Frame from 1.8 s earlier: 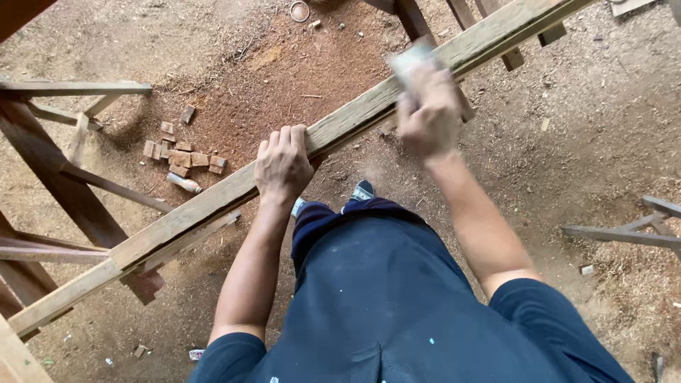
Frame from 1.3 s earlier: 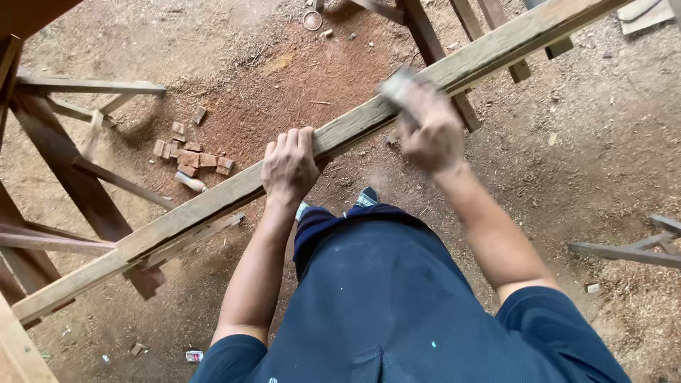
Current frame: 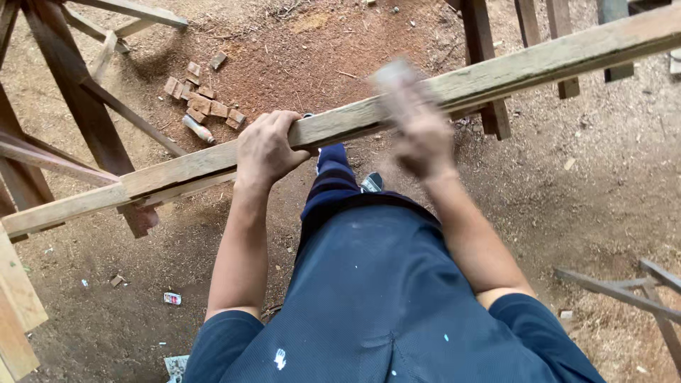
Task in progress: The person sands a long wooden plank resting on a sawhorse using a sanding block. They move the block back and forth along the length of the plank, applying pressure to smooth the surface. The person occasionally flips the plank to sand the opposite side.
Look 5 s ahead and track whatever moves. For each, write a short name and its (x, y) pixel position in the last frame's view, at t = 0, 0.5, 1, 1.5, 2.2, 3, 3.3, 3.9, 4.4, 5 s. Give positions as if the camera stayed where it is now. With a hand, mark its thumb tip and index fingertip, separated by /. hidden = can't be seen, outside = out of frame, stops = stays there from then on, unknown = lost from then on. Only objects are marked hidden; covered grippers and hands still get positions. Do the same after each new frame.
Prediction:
long wooden plank: (410, 104) (408, 96) (400, 107) (396, 137) (379, 120) (364, 121) (392, 111) (352, 114) (363, 110) (364, 108)
sanding block: (398, 85) (522, 57) (550, 60) (579, 91) (483, 71) (440, 101) (434, 72) (370, 81) (407, 93) (420, 63)
left hand: (310, 143)/(297, 120) (319, 143)/(291, 117) (363, 140)/(353, 97) (380, 167)/(365, 126) (362, 150)/(343, 117) (365, 140)/(351, 112) (372, 129)/(354, 108) (366, 120)/(341, 110) (364, 119)/(340, 111) (342, 119)/(330, 106)
right hand: (374, 127)/(363, 103) (473, 89)/(469, 52) (498, 82)/(509, 53) (532, 94)/(532, 76) (475, 92)/(470, 85) (443, 123)/(427, 98) (441, 92)/(438, 70) (371, 122)/(360, 91) (402, 108)/(387, 90) (395, 109)/(377, 90)

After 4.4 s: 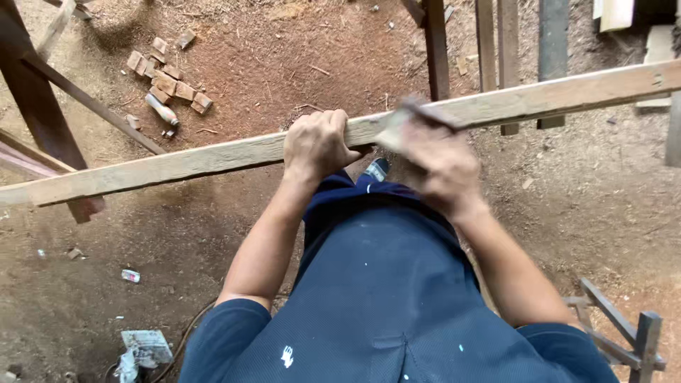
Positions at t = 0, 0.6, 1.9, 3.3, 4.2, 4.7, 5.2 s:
long wooden plank: (362, 130) (363, 128) (353, 133) (395, 139) (402, 132) (409, 127) (399, 128)
sanding block: (410, 126) (426, 96) (455, 99) (581, 102) (570, 105) (655, 77) (614, 104)
left hand: (361, 140)/(339, 128) (340, 136)/(329, 121) (339, 144)/(328, 122) (421, 164)/(411, 118) (478, 131)/(473, 97) (481, 129)/(487, 90) (497, 126)/(472, 94)
right hand: (403, 139)/(391, 119) (395, 137)/(379, 115) (418, 133)/(415, 109) (569, 117)/(576, 96) (570, 127)/(576, 100) (589, 103)/(605, 73) (590, 127)/(606, 104)

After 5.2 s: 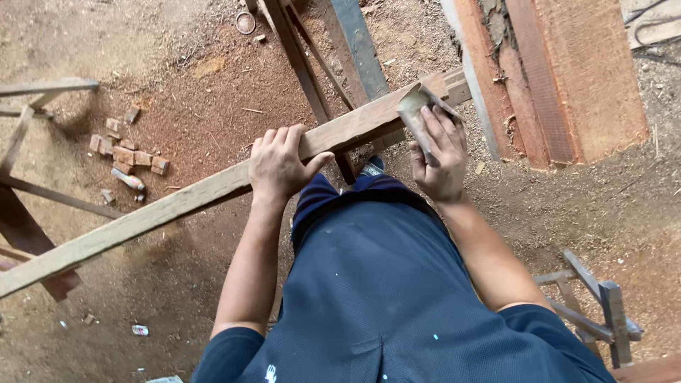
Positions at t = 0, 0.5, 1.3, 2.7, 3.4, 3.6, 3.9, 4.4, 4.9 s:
long wooden plank: (229, 185) (201, 201) (193, 213) (212, 195) (216, 209) (211, 206) (213, 201) (214, 208) (230, 211)
sanding block: (426, 113) (430, 99) (416, 90) (391, 87) (413, 74) (304, 158) (432, 116) (380, 120) (395, 140)
left hand: (331, 156)/(300, 132) (272, 168)/(265, 153) (297, 169)/(272, 176) (330, 180)/(294, 135) (303, 188)/(262, 145) (309, 181)/(270, 140) (315, 186)/(285, 139) (316, 190)/(283, 143) (342, 194)/(305, 125)
right hand: (416, 137)/(417, 115) (418, 118)/(417, 92) (413, 89)/(427, 94) (383, 85)/(384, 90) (383, 112)/(363, 88) (351, 148)/(329, 144) (371, 160)/(395, 112) (364, 165)/(360, 123) (371, 175)/(377, 132)

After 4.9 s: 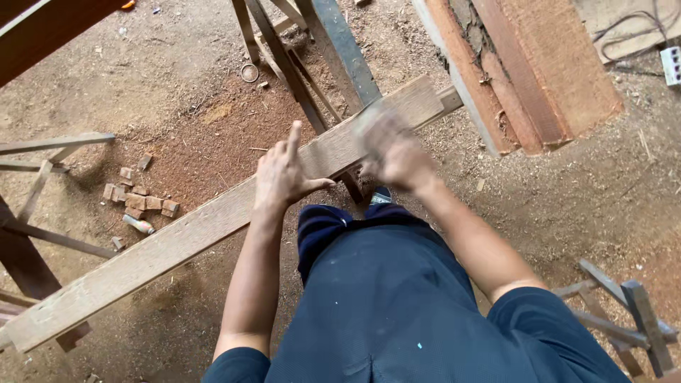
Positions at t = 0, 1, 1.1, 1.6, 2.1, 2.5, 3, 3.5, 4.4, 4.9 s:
long wooden plank: (229, 213) (243, 201) (240, 203) (243, 202) (239, 203) (239, 201) (226, 208) (222, 205) (221, 206) (228, 200)
sanding block: (380, 128) (455, 87) (442, 89) (453, 81) (439, 85) (408, 98) (342, 156) (290, 173) (293, 172) (339, 141)
left hand: (336, 188)/(295, 127) (352, 173)/(321, 122) (352, 172)/(321, 120) (349, 174)/(320, 123) (355, 174)/(322, 124) (352, 171)/(320, 122) (338, 164)/(340, 139) (292, 177)/(283, 159) (289, 178)/(302, 167) (327, 157)/(328, 132)
right hand: (361, 162)/(363, 123) (404, 128)/(416, 100) (398, 138)/(431, 93) (434, 92)/(440, 83) (418, 113)/(404, 107) (385, 136)/(388, 134) (362, 125)/(360, 116) (384, 76)/(389, 90) (381, 80)/(385, 83) (380, 81)/(385, 84)

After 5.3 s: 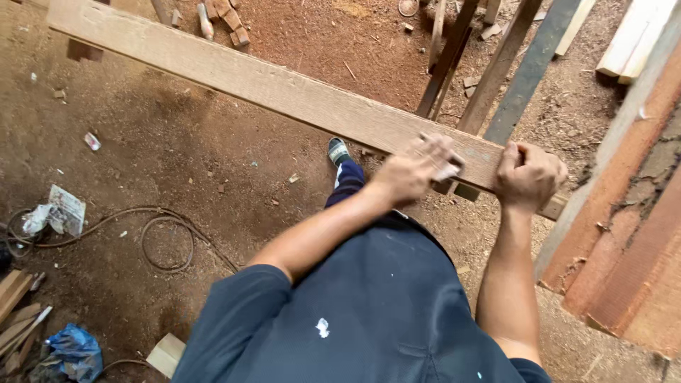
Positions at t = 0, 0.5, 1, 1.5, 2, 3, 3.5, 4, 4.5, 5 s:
long wooden plank: (293, 95) (293, 90) (297, 95) (306, 106) (297, 101) (332, 106) (334, 106) (336, 109) (335, 108) (341, 101)
sanding block: (442, 161) (415, 143) (377, 126) (288, 96) (268, 93) (269, 89) (254, 82) (227, 76) (235, 66) (222, 59)
left hand: (419, 148)/(444, 147) (388, 135)/(415, 129) (367, 128)/(379, 128) (295, 97)/(304, 84) (266, 102)/(286, 98) (244, 77)/(252, 62) (245, 83)/(264, 78) (221, 73)/(234, 69) (242, 72)/(252, 62) (222, 65)/(228, 50)
right hand: (513, 144)/(511, 149) (529, 143)/(521, 140) (515, 138)/(514, 128) (330, 146)/(355, 83) (334, 148)/(359, 79) (325, 128)/(346, 73) (330, 140)/(348, 71) (330, 142)/(353, 74) (328, 141)/(349, 71) (323, 133)/(346, 65)

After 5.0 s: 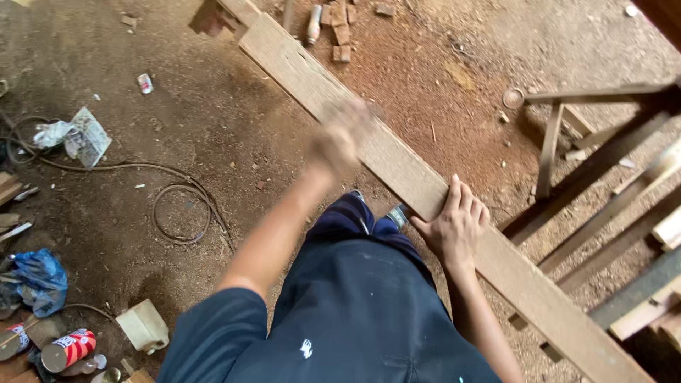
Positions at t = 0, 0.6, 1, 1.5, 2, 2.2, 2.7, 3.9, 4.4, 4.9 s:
long wooden plank: (436, 202) (431, 199) (436, 213) (438, 213) (434, 209) (431, 207) (431, 202) (436, 226) (446, 218) (448, 229)
sanding block: (351, 120) (377, 148) (333, 115) (306, 96) (327, 119) (302, 77) (305, 83) (366, 151) (464, 230) (443, 218)
left hand: (350, 126)/(360, 113) (358, 139)/(370, 123) (332, 122)/(350, 107) (308, 105)/(328, 106) (327, 121)/(345, 114) (312, 93)/(329, 86) (315, 102)/(331, 86) (334, 99)/(343, 68) (338, 113)/(343, 82) (339, 96)/(337, 93)
right hand: (404, 219)/(457, 175) (385, 212)/(442, 160) (354, 181)/(400, 126) (355, 177)/(400, 124) (359, 182)/(403, 128) (358, 182)/(402, 128) (358, 177)/(401, 125) (313, 131)/(356, 101) (437, 193)/(489, 204) (431, 194)/(474, 201)

